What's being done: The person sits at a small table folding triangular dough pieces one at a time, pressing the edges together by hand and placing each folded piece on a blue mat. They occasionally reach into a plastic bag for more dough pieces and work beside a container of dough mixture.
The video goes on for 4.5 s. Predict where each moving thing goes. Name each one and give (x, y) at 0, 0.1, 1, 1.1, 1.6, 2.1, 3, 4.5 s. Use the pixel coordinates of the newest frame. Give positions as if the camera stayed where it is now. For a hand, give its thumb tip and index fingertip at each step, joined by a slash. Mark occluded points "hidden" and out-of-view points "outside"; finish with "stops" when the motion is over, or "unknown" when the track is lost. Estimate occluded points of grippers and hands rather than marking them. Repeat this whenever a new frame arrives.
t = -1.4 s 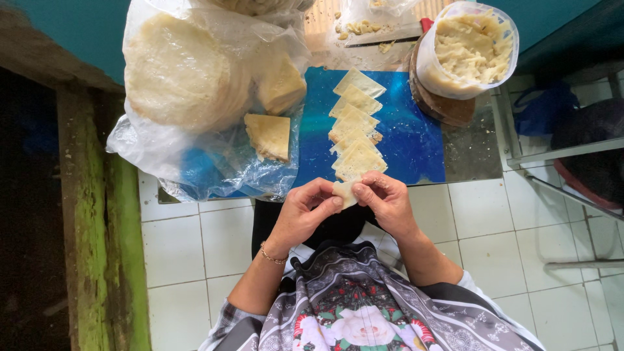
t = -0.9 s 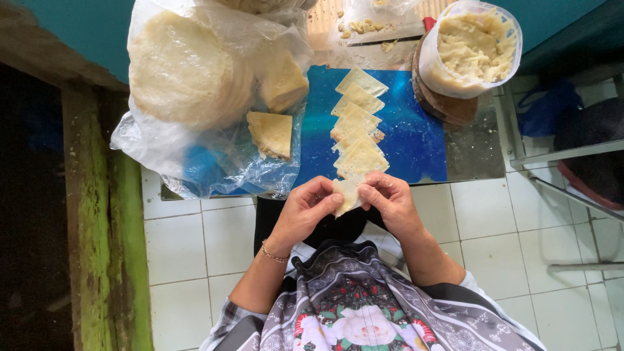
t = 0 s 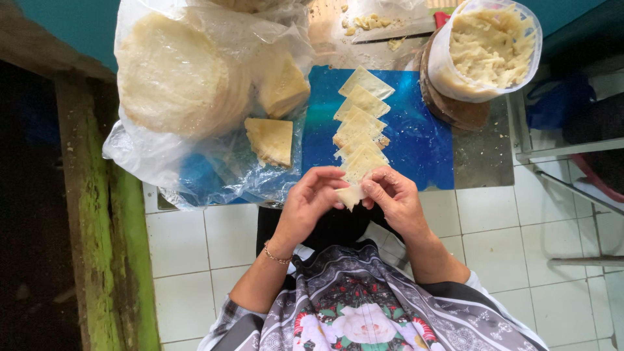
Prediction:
small folded dough piece: (350, 196) (349, 193) (419, 126) stops
thin triangular dough wrapper: (363, 105) (363, 105) (363, 105) (363, 105) (363, 105) (363, 105) (363, 105) (379, 107)
left hand: (336, 191)/(340, 174) (352, 208)/(344, 172) (346, 182)/(347, 176) (346, 183)/(347, 176) (347, 180)/(346, 174) (346, 179)/(346, 173) (355, 183)/(356, 171) (354, 148)/(354, 143)
right hand: (368, 184)/(366, 184) (371, 182)/(369, 184) (479, 103)/(493, 77) (492, 95)/(506, 62) (488, 88)/(514, 67) (484, 102)/(499, 79) (395, 165)/(365, 146) (391, 94)/(380, 79)

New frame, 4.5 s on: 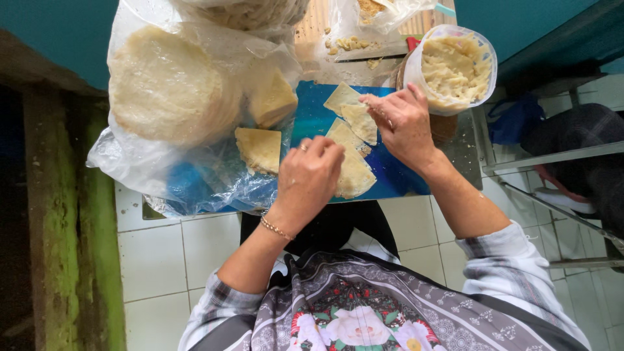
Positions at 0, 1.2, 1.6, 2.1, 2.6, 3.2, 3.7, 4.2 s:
thin triangular dough wrapper: (361, 122) (357, 107) (368, 113) (373, 105) (344, 116) stops
thin triangular dough wrapper: (344, 137) (344, 137) (356, 144) (358, 156) (357, 155) (351, 140) stops
left hand: (338, 159)/(338, 154) (337, 120)/(331, 110) (345, 140)/(342, 137) (350, 168)/(354, 163) (349, 168)/(354, 161) (337, 147)/(342, 134) (335, 154)/(342, 136) (344, 143)/(340, 139)
right hand: (371, 111)/(361, 97) (372, 103)/(363, 84) (377, 104)/(370, 83) (389, 100)/(375, 73) (364, 110)/(346, 92) (367, 135)/(351, 111) (358, 139)/(355, 107) (367, 96)/(355, 81)

